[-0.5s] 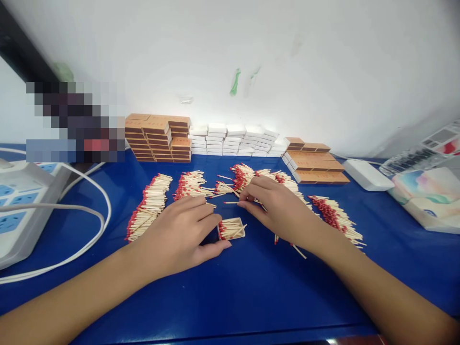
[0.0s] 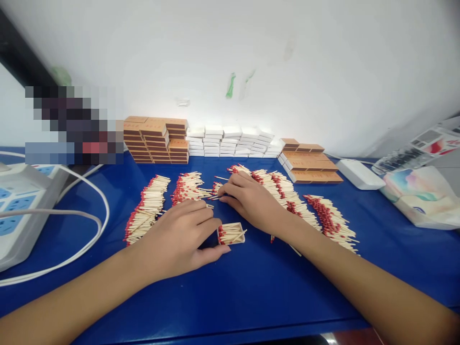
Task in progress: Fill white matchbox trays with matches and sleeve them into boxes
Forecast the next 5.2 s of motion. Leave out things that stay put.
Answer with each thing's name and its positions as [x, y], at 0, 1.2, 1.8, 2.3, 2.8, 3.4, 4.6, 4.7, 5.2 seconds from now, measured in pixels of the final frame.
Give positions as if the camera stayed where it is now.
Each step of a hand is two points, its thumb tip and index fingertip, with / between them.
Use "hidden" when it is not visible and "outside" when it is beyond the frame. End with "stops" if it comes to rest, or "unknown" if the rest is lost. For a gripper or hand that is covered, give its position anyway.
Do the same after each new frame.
white matchbox tray: [231, 234] [226, 222] [225, 224] [223, 223] [222, 224] [225, 226] stops
red-tipped match: [217, 197] [228, 219] hidden hidden hidden hidden hidden hidden hidden
left hand: [228, 245]/[218, 232] [224, 232]/[215, 219] [224, 233]/[215, 225] [224, 234]/[213, 227] [222, 234]/[211, 228] [224, 236]/[211, 227] [225, 237]/[216, 224] [224, 237]/[215, 224] [224, 236]/[211, 228]
right hand: [223, 195]/[222, 200] [239, 220]/[243, 225] [227, 225]/[230, 231] [236, 228]/[221, 239] [237, 231]/[220, 242] [233, 220]/[231, 227] [237, 216]/[237, 223] [236, 217]/[235, 224] [231, 225]/[234, 231]

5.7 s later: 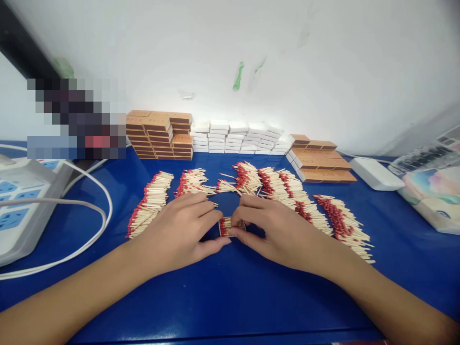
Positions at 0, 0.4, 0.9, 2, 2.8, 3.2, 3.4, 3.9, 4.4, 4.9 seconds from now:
red-tipped match: hidden hidden hidden hidden [228, 199] [236, 206] [236, 207] [238, 206] [239, 206] [231, 220]
right hand: [234, 227]/[237, 233] [236, 221]/[239, 225] [234, 219]/[231, 218] [242, 219]/[244, 226] [233, 197]/[235, 202] [241, 200]/[245, 206] [241, 206]/[245, 210] [245, 204]/[248, 209] [246, 202]/[249, 208] [240, 209]/[238, 215]

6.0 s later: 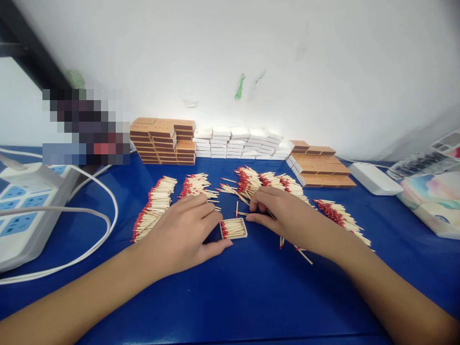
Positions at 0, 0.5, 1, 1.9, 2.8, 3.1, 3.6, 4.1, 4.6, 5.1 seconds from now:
red-tipped match: [243, 214] [242, 215] [235, 224] hidden hidden hidden hidden hidden hidden hidden
red-tipped match: [237, 208] [237, 208] [237, 208] [237, 208] [244, 206] [243, 209] [235, 226] hidden hidden hidden
right hand: [249, 214]/[258, 217] [251, 213]/[254, 218] [247, 221]/[248, 228] [243, 223]/[243, 228] [249, 206]/[253, 209] [249, 206]/[255, 214] [244, 227]/[247, 232] [245, 229]/[249, 236] [241, 230]/[246, 237] [237, 229]/[244, 234]

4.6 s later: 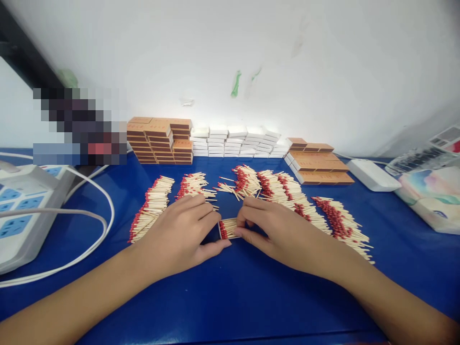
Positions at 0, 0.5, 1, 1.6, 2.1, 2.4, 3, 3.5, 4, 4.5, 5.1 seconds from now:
white matchbox tray: [230, 229] [230, 229] [229, 230] [230, 230] [232, 231] [231, 230] [232, 232] [231, 225] [217, 190] [222, 196] [223, 195]
brown matchbox sleeve: [182, 145] [182, 145] [182, 145] [182, 145] [182, 145] [182, 145] [180, 144] [205, 142] [243, 189] stops
left hand: [230, 238]/[214, 229] [229, 240]/[213, 233] [229, 240]/[213, 233] [230, 240]/[213, 234] [229, 242]/[221, 224] [225, 238]/[220, 227] [227, 243]/[220, 230] [228, 234]/[219, 222] [210, 198]/[205, 187] [216, 203]/[210, 192] [218, 206]/[213, 191]
right hand: [239, 228]/[244, 236] [235, 228]/[242, 233] [235, 231]/[242, 236] [234, 231]/[242, 236] [254, 193]/[254, 200] [299, 155]/[298, 165] [191, 138]/[201, 152] [209, 142]/[218, 152] [252, 181]/[262, 200] stops

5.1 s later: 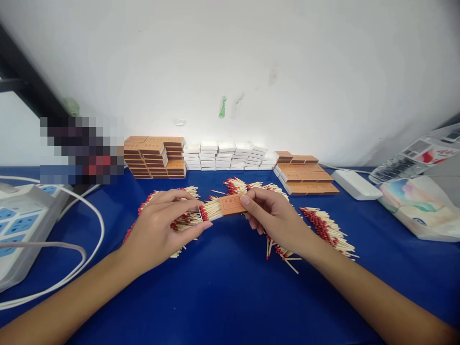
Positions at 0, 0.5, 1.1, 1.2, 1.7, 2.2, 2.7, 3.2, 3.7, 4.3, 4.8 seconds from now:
white matchbox tray: [212, 210] [214, 218] [215, 227] [211, 228] hidden hidden hidden hidden hidden hidden hidden
brown matchbox sleeve: [232, 204] [230, 210] [227, 218] [221, 222] [222, 232] [316, 161] [303, 154] [300, 155] [298, 155] stops
left hand: [207, 221]/[202, 206] [216, 234]/[206, 211] [218, 243]/[219, 204] [219, 243]/[217, 202] [223, 260]/[217, 208] [215, 240]/[220, 221] [212, 236]/[219, 221] [212, 236]/[220, 222] [212, 236]/[220, 222] [220, 256]/[218, 259] [213, 245]/[210, 248]
right hand: [240, 196]/[247, 214] [239, 199]/[225, 192] [231, 209]/[214, 208] [227, 218]/[210, 217] [225, 224]/[210, 216] [319, 155]/[320, 158] [303, 153]/[306, 153] [297, 161]/[302, 159] [296, 161]/[304, 160] [228, 175]/[229, 180] [212, 147]/[213, 150]

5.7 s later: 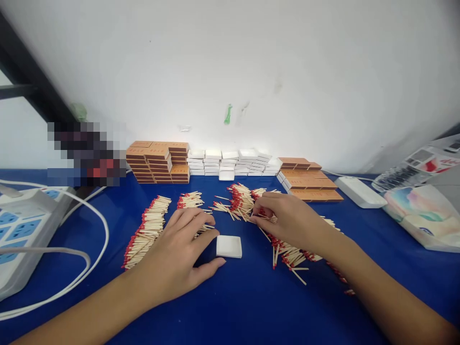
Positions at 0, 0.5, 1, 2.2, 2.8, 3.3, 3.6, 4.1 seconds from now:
red-tipped match: hidden [248, 224] [246, 227] [233, 257] stops
red-tipped match: hidden hidden hidden hidden [237, 219] [244, 222] [249, 224] [245, 223]
left hand: [220, 254]/[219, 238] [221, 254]/[220, 240] [222, 254]/[220, 241] [224, 253]/[222, 242] [225, 256]/[224, 244] stops
right hand: [252, 215]/[258, 219] [253, 222]/[259, 229] [249, 225]/[256, 232] [255, 239]/[269, 241] [233, 219]/[249, 228] [247, 222]/[248, 227] [258, 223]/[263, 230] [252, 223]/[256, 229]

